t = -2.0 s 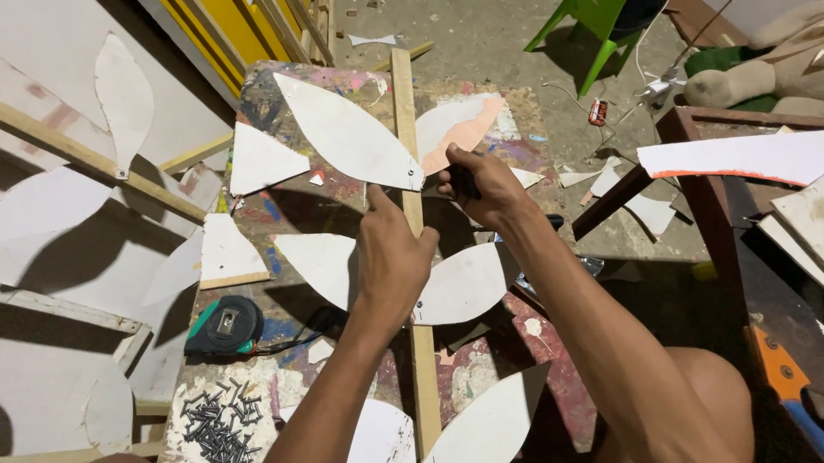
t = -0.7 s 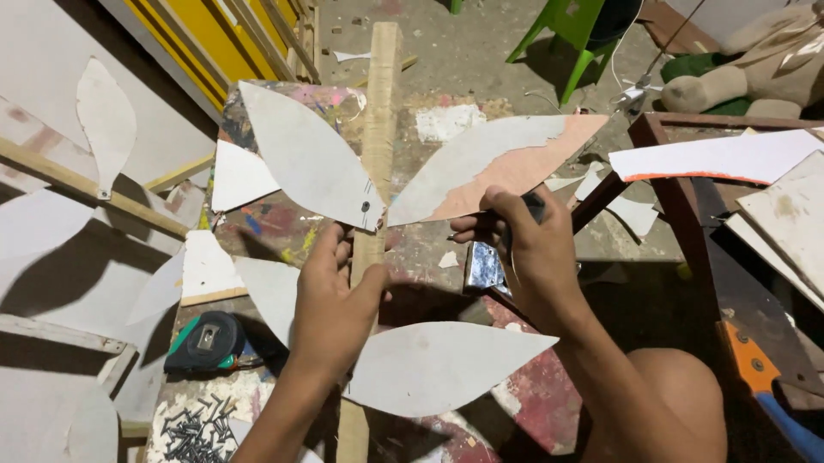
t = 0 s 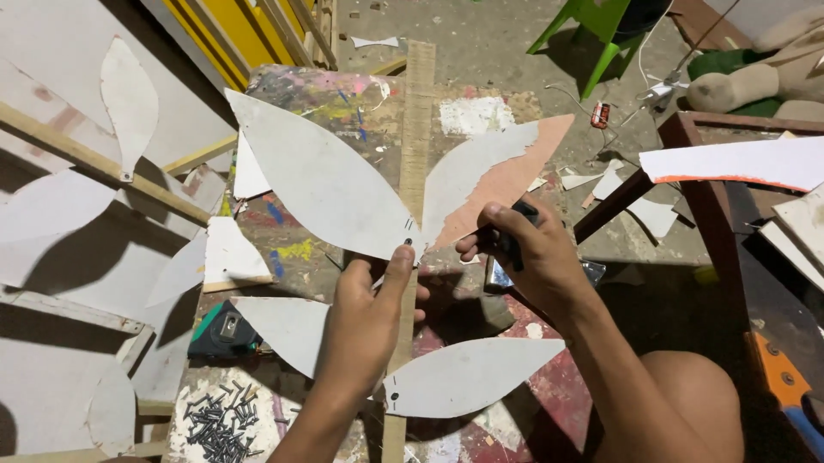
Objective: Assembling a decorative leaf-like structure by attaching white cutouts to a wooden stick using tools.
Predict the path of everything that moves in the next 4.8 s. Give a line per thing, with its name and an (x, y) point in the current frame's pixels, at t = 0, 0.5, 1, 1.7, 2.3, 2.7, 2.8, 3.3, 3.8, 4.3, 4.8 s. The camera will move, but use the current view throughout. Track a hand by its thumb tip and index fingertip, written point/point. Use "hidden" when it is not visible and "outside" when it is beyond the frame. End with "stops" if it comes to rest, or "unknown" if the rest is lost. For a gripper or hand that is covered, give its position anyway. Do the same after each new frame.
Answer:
wooden stick with attached white leaves: (404, 315) (398, 321) (365, 322) (337, 325) (343, 325) (358, 329) (363, 333) (383, 342) (422, 360) (427, 363) (405, 355)
white leaf cutout with peach patch: (491, 176) (478, 179) (409, 184) (351, 194) (363, 193) (387, 196) (399, 198) (436, 200) (514, 227) (514, 243) (462, 213)
small black plastic tool: (515, 231) (503, 231) (511, 218) (488, 237) (504, 227) (490, 231) (485, 230) (484, 249) (489, 227) (494, 203) (498, 220)
left hand: (405, 245)/(395, 285) (399, 250)/(373, 287) (351, 257)/(342, 296) (316, 267)/(324, 276) (324, 269)/(333, 280) (338, 271)/(346, 293) (346, 272)/(352, 297) (369, 274)/(370, 298) (421, 289)/(414, 316) (428, 292)/(410, 311) (396, 286)/(390, 287)
right hand: (485, 206)/(496, 224) (474, 206)/(487, 224) (484, 206)/(466, 214) (457, 223)/(444, 230) (472, 212)/(460, 217) (456, 219)/(444, 224) (452, 220)/(439, 223) (459, 214)/(463, 205) (509, 184)/(493, 193) (507, 167)/(482, 203) (488, 186)/(479, 185)

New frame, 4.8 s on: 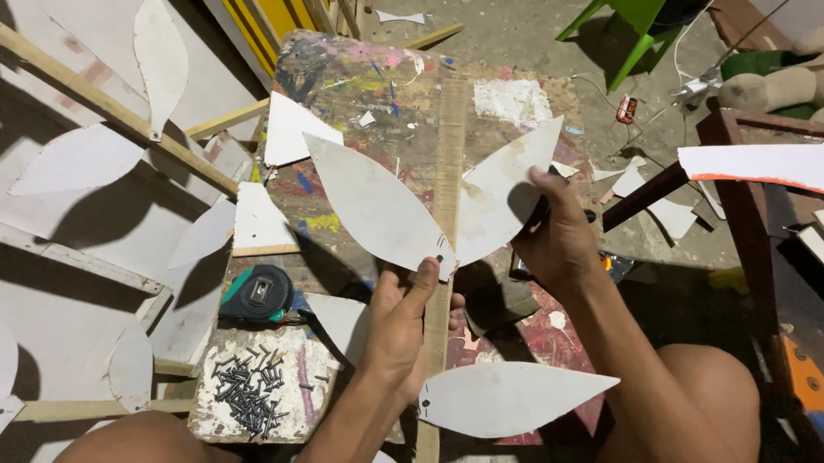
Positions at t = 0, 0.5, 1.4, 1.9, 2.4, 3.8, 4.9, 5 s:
wooden stick with attached white leaves: (436, 332) (428, 332) (421, 323) (418, 321) (414, 324) (394, 315) stops
white leaf cutout with peach patch: (505, 193) (492, 198) (487, 195) (488, 195) (487, 196) (441, 194) (436, 190) (435, 190)
small black plastic tool: (541, 203) (534, 199) (529, 202) (533, 203) (530, 205) (544, 237) (521, 253) (521, 254)
left hand: (433, 262)/(422, 264) (434, 256)/(432, 272) (417, 254)/(412, 271) (417, 249)/(394, 266) (412, 250)/(394, 266) (381, 249)/(379, 259) stops
right hand: (535, 167)/(522, 167) (514, 177)/(511, 169) (515, 180)/(516, 156) (514, 178)/(521, 153) (515, 179)/(530, 158) (537, 227)/(533, 207) (516, 264)/(519, 241) (514, 266)/(518, 241)

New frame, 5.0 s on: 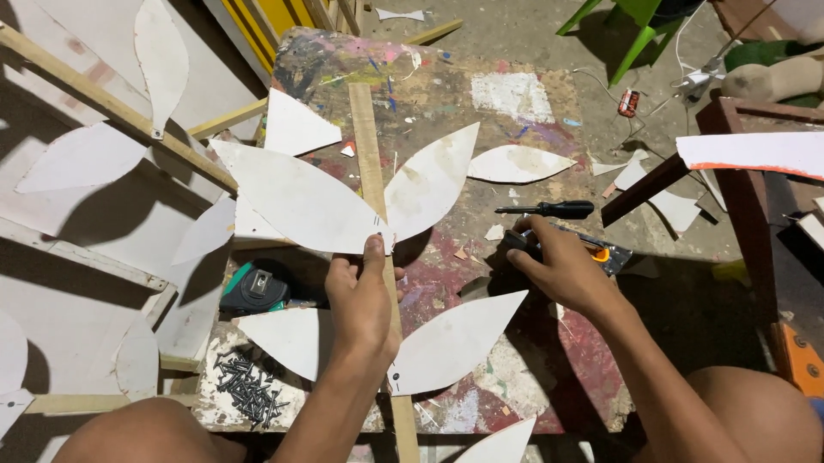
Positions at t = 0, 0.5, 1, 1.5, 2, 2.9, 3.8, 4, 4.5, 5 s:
white leaf cutout with peach patch: (431, 181) (431, 182) (430, 183) (430, 183) (430, 183) (453, 181) (475, 201) (455, 215) (474, 200) (472, 199)
small black plastic tool: (518, 243) (509, 253) (506, 255) (504, 256) (505, 256) (494, 269) stops
left hand: (374, 241)/(373, 251) (375, 239)/(373, 251) (374, 241)/(373, 251) (373, 240)/(372, 250) (374, 238)/(372, 249) (390, 242)/(373, 258) (394, 239)/(374, 250) (382, 236)/(367, 251) (393, 235)/(374, 251) (396, 238)/(389, 257)
right hand: (511, 255)/(515, 232) (506, 263)/(506, 238) (506, 261)/(505, 237) (504, 266)/(503, 239) (503, 267)/(503, 241) (477, 190)/(471, 169) (510, 214)/(501, 179) (491, 229)/(485, 195) (505, 184)/(527, 208) (515, 175)/(530, 203)

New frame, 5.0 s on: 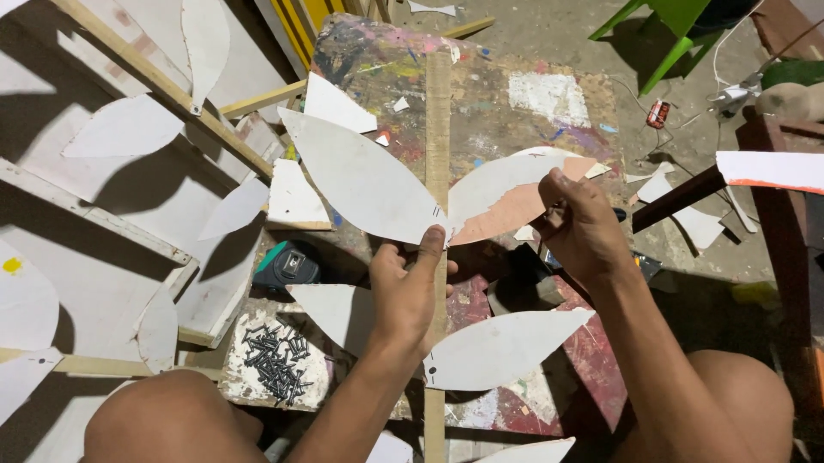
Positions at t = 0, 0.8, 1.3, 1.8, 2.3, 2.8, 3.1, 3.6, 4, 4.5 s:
white leaf cutout with peach patch: (512, 195) (511, 185) (510, 187) (495, 188) (482, 188) (483, 187) (483, 186) (489, 185) (488, 185) (501, 189)
metal staple gun with orange trim: (637, 264) (637, 264) (637, 264) (637, 264) (637, 264) (586, 253) stops
right hand: (557, 175)/(569, 204) (516, 197)/(513, 206) (518, 197)/(513, 211) (552, 191)/(534, 193) (566, 210)/(557, 210) (568, 242)/(580, 237) (559, 257)/(588, 261) (571, 284)/(586, 256) (553, 274)/(590, 260) (547, 266)/(587, 262)

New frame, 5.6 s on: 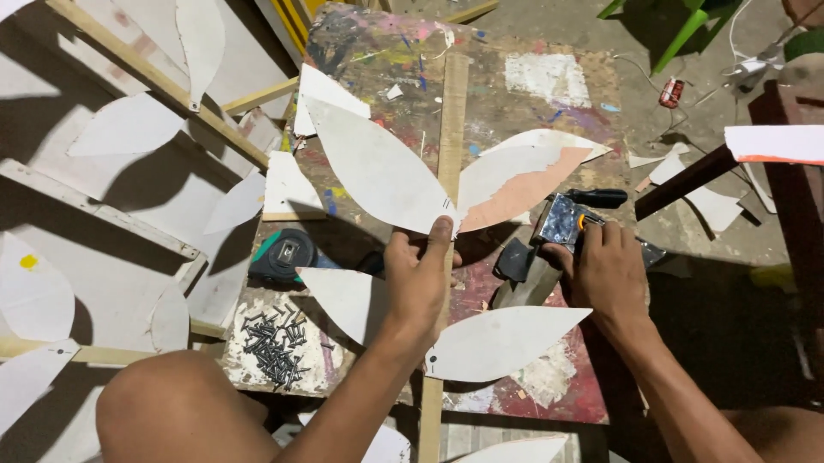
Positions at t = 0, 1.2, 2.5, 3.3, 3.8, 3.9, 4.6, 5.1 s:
wooden stick with attached white leaves: (440, 288) (529, 329) (652, 311) (479, 267) (401, 297) (415, 326) (416, 360) (400, 345)
white leaf cutout with peach patch: (518, 185) (609, 163) (808, 60) (413, 107) (388, 118) (430, 159) (428, 248) (399, 220)
metal staple gun with orange trim: (587, 230) (677, 280) (677, 280) (677, 280) (594, 239) (594, 233) (607, 312) (563, 299)
left hand: (445, 221)/(435, 233) (537, 245)/(512, 225) (769, 247)/(727, 309) (527, 236)/(503, 138) (425, 269)/(446, 189) (428, 305)/(462, 232) (436, 359)/(455, 299) (422, 326)/(436, 267)
right hand: (546, 249)/(589, 240) (546, 244)/(560, 238) (681, 255)/(700, 277) (512, 177)/(482, 168) (557, 247)/(580, 223) (579, 281)/(591, 227) (590, 315)/(593, 315) (563, 297)/(569, 304)

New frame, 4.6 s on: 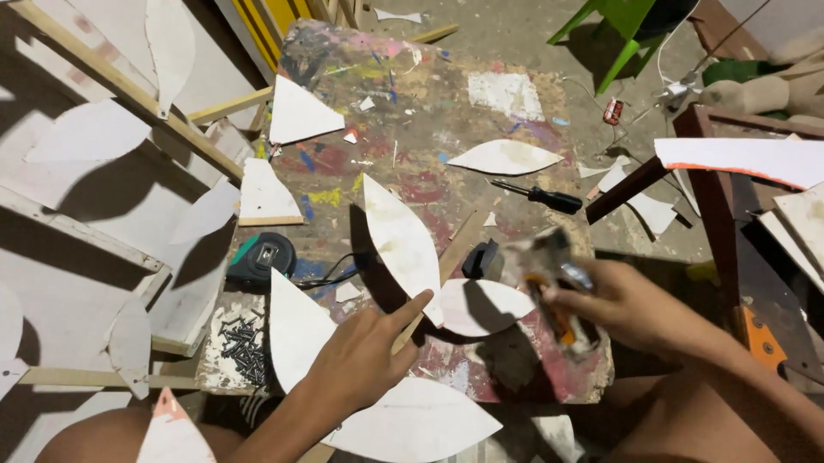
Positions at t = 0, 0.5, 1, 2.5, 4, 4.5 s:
wooden stick with attached white leaves: (393, 350) (377, 336) (383, 349) (418, 334) (410, 338) (413, 332)
white leaf cutout with peach patch: (402, 244) (374, 218) (376, 233) (405, 228) (395, 229) (400, 233)
metal staple gun with orange trim: (561, 293) (524, 285) (513, 235) (497, 279) (478, 287) (511, 263)
left hand: (412, 347)/(428, 291) (398, 317)/(409, 262) (398, 333)/(411, 275) (434, 318)/(440, 276) (427, 318)/(397, 249) (441, 324)/(398, 247)
right hand: (547, 299)/(550, 300) (524, 285)/(529, 292) (511, 247)/(530, 249) (482, 288)/(517, 292) (470, 311)/(501, 314) (505, 285)/(521, 268)

